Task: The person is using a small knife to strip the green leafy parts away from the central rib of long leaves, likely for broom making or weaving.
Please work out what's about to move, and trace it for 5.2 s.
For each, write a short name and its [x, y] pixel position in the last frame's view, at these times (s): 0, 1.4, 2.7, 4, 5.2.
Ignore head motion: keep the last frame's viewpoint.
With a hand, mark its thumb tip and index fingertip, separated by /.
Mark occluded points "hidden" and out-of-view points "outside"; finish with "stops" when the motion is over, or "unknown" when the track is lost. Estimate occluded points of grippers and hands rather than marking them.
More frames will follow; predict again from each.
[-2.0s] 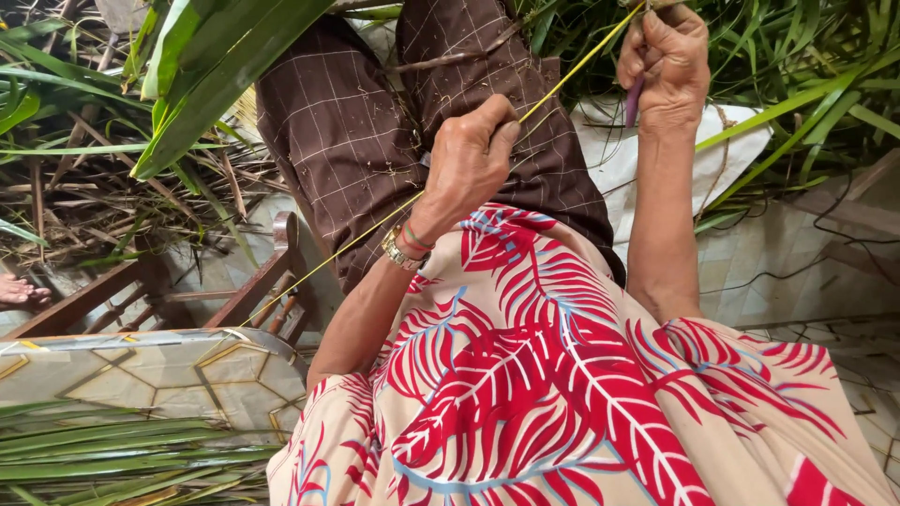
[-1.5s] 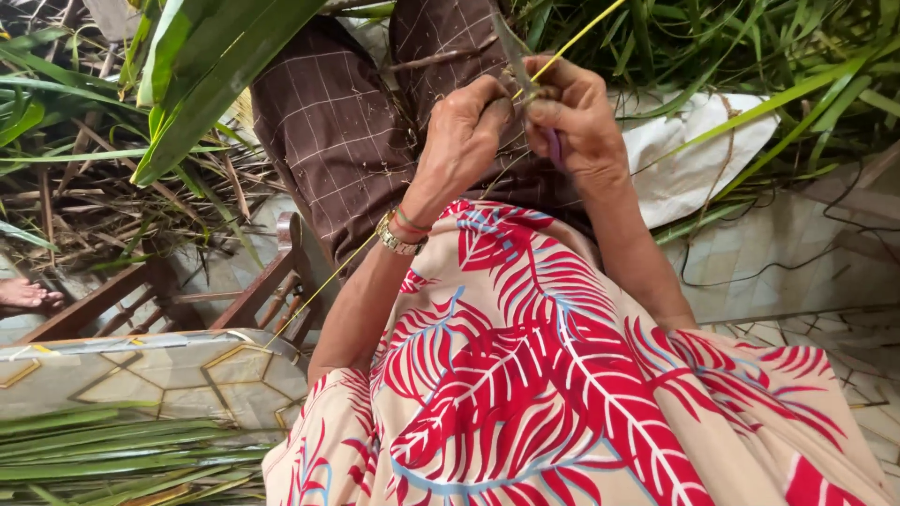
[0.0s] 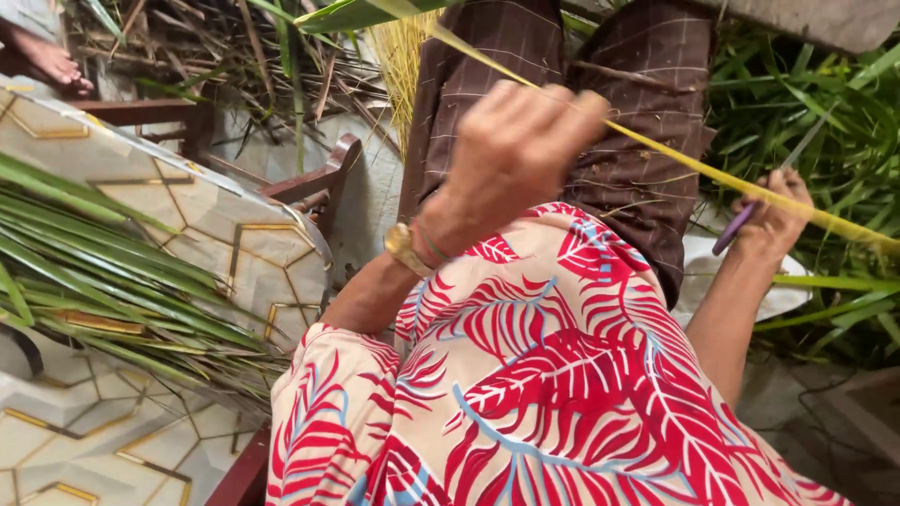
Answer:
small knife with purple handle: [775, 180] [773, 162] [756, 139] [675, 147] outside
long palm leaf with central rib: [380, 10] outside [587, 14] [710, 38] [762, 70]
left hand: [586, 111]/[590, 107] [406, 13]/[408, 14] [448, 56]/[446, 44] [633, 79]/[620, 70] [534, 89]/[528, 96]
right hand: [776, 171]/[786, 173] [773, 152]/[782, 156] [755, 136]/[768, 131] [663, 154]/[676, 131] outside

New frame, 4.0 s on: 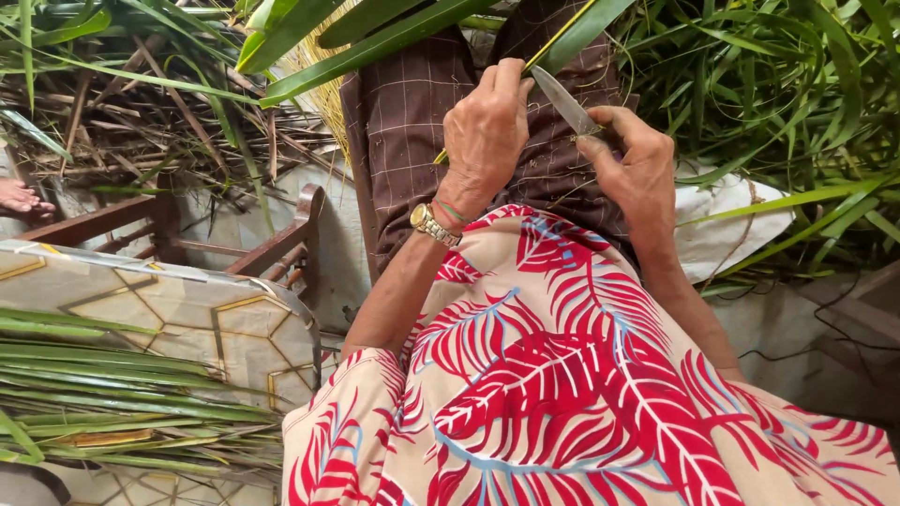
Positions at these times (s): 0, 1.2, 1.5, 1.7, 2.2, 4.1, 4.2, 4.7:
small knife with purple handle: [591, 132] [817, 79] [850, 127] [851, 149] [771, 119] hidden [821, 109] [590, 144]
long palm leaf with central rib: [584, 28] [641, 44] [610, 22] [582, 35] [475, 29] [502, 30] [543, 30] [647, 63]
left hand: [531, 81]/[517, 76] [440, 116]/[436, 125] [329, 65]/[341, 71] [308, 36]/[328, 47] [445, 30]/[458, 43] [468, 93]/[474, 85] [489, 103]/[499, 97] [568, 130]/[568, 125]
right hand: [582, 142]/[587, 116] [828, 52]/[835, 42] [868, 107]/[868, 111] [867, 135]/[855, 143] [796, 78]/[764, 69] outside/[893, 50] [864, 46]/[874, 42] [583, 156]/[582, 116]

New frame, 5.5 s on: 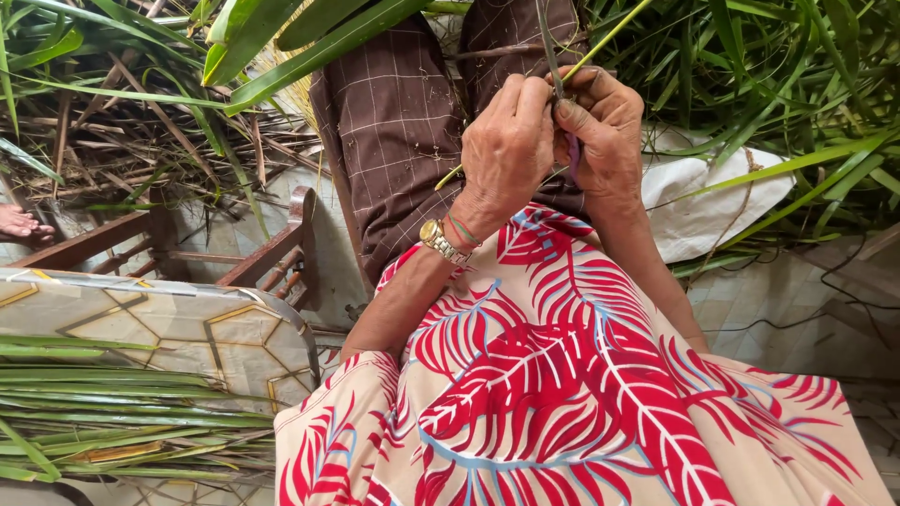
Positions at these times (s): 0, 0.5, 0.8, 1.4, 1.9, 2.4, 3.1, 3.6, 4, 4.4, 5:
small knife with purple handle: [560, 96] [583, 80] [658, 63] [626, 74] [726, 78] [560, 113] [551, 123] [551, 115] [555, 131] [587, 110] [594, 106]
long palm leaf with central rib: [612, 35] [607, 36] [605, 65] [570, 83] [531, 85] [575, 72] [622, 55] [628, 45] [618, 42] [614, 48] [592, 76]
left hand: [541, 104]/[537, 112] [535, 113]/[530, 125] [478, 155]/[476, 165] [547, 99]/[537, 104] [349, 157]/[354, 170] [535, 106]/[531, 98] [512, 117]/[516, 112] [528, 112]/[535, 107] [536, 117]/[530, 132] [530, 137]/[527, 148] [532, 125]/[523, 133]
right hand: [554, 104]/[559, 83] [572, 80]/[582, 71] [661, 15]/[667, 11] [619, 55]/[628, 43] [770, 18]/[760, 18] [546, 126]/[546, 79] [538, 129]/[547, 96] [540, 115]/[534, 84] [550, 139]/[538, 101] [585, 98]/[571, 80] [590, 91]/[580, 73]

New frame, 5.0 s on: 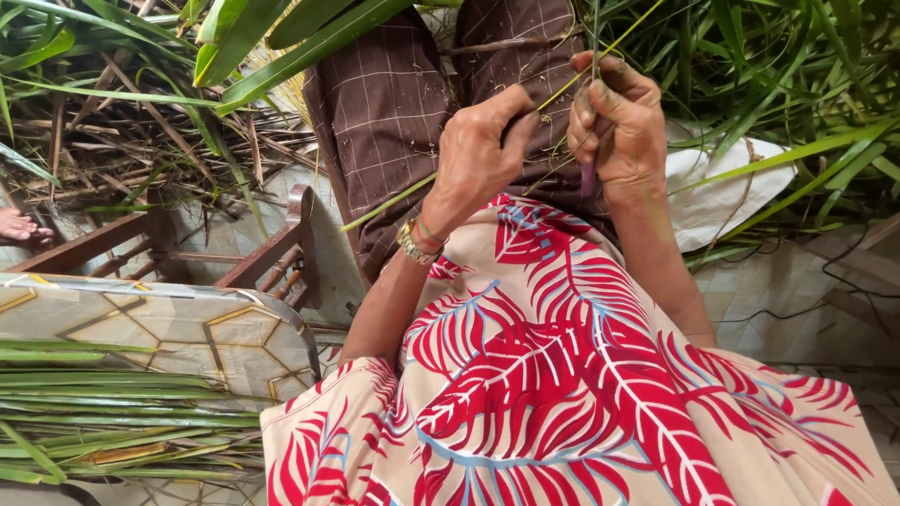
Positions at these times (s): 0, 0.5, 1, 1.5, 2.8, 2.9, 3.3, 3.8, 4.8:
small knife with purple handle: [593, 98] [622, 88] [592, 100] [585, 106] [551, 126] [533, 134] [607, 93] [649, 84] [550, 122]
long palm leaf with central rib: [591, 67] [546, 83] [544, 99] [511, 122] [522, 111] [529, 109] [487, 133] [506, 95] [515, 75]
left hand: [530, 119]/[521, 127] [456, 131]/[445, 142] [515, 108]/[511, 117] [507, 129]/[507, 128] [498, 124]/[490, 130] [502, 123]/[517, 120] [442, 144]/[449, 163] [381, 145]/[381, 159] [470, 110]/[466, 116]
right hand: [589, 83]/[578, 65] [629, 49]/[628, 38] [589, 86]/[592, 74] [581, 79]/[567, 67] [538, 130]/[529, 95] [526, 137]/[530, 111] [608, 58]/[594, 47] [664, 36]/[652, 26] [535, 133]/[530, 85]

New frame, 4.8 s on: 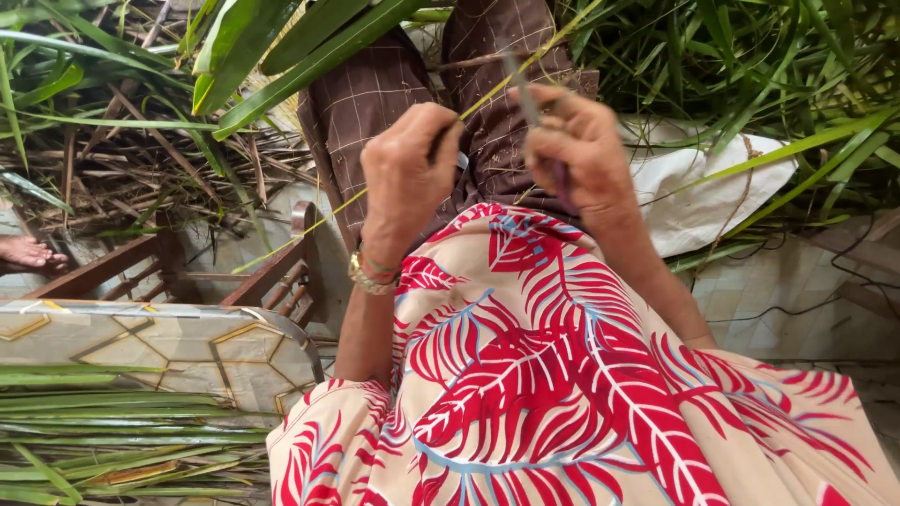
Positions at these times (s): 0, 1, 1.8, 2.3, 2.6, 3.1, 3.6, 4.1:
small knife with purple handle: [537, 129] [625, 88] [725, 74] [531, 134] [583, 107] [622, 94] [548, 134] [595, 106]
long palm leaf with central rib: [499, 87] [472, 141] [421, 138] [494, 144] [481, 146] [483, 149] [510, 141] [492, 150]
left hand: [457, 123]/[453, 129] [420, 167]/[423, 180] [365, 179]/[365, 195] [482, 140]/[482, 151] [447, 149]/[456, 159] [465, 160]/[466, 168] [505, 148]/[502, 154] [455, 172]/[454, 182]
right hand: [524, 141]/[516, 95] [625, 55]/[615, 41] [749, 23]/[750, 33] [524, 141]/[510, 118] [577, 93]/[563, 80] [623, 58]/[609, 41] [539, 141]/[536, 117] [590, 96]/[574, 80]

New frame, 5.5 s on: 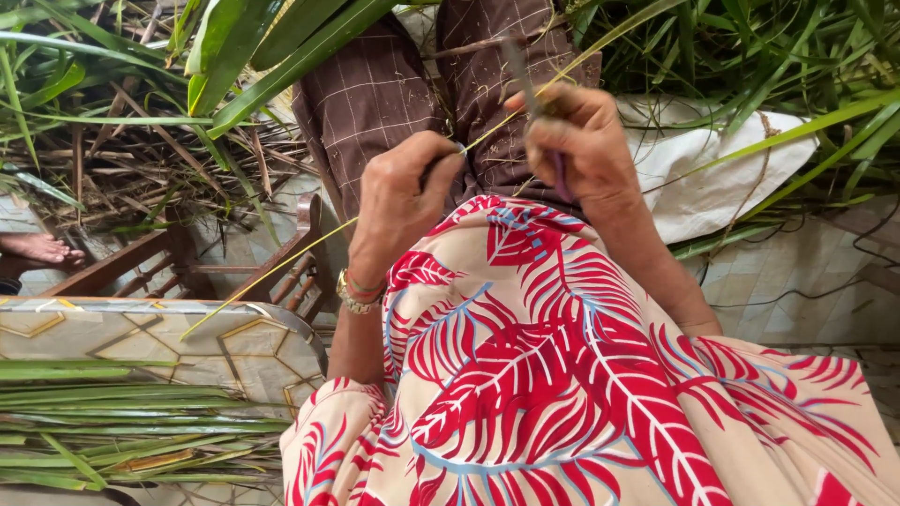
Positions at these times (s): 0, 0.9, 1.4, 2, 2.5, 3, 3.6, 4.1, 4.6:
small knife with purple handle: [539, 119] [520, 134] [602, 78] [696, 58] [544, 119] [614, 75] [656, 63] [557, 94] [584, 81]
long palm leaf with central rib: [492, 131] [582, 70] [573, 80] [544, 76] [569, 69] [566, 82] [248, 94] [331, 153] [455, 137]
left hand: [458, 156]/[457, 160] [487, 140]/[487, 152] [471, 169]/[471, 187] [420, 169]/[422, 184] [492, 148]/[494, 170] [462, 178]/[457, 204] [299, 138]/[303, 144] [403, 127]/[399, 122] [502, 115]/[494, 103]
right hand: [525, 130]/[515, 106] [508, 145]/[501, 122] [600, 86]/[588, 67] outside/[706, 17] [538, 132]/[534, 108] [617, 61]/[595, 40] [636, 33]/[636, 10] [550, 91]/[531, 59] [569, 79]/[574, 60]

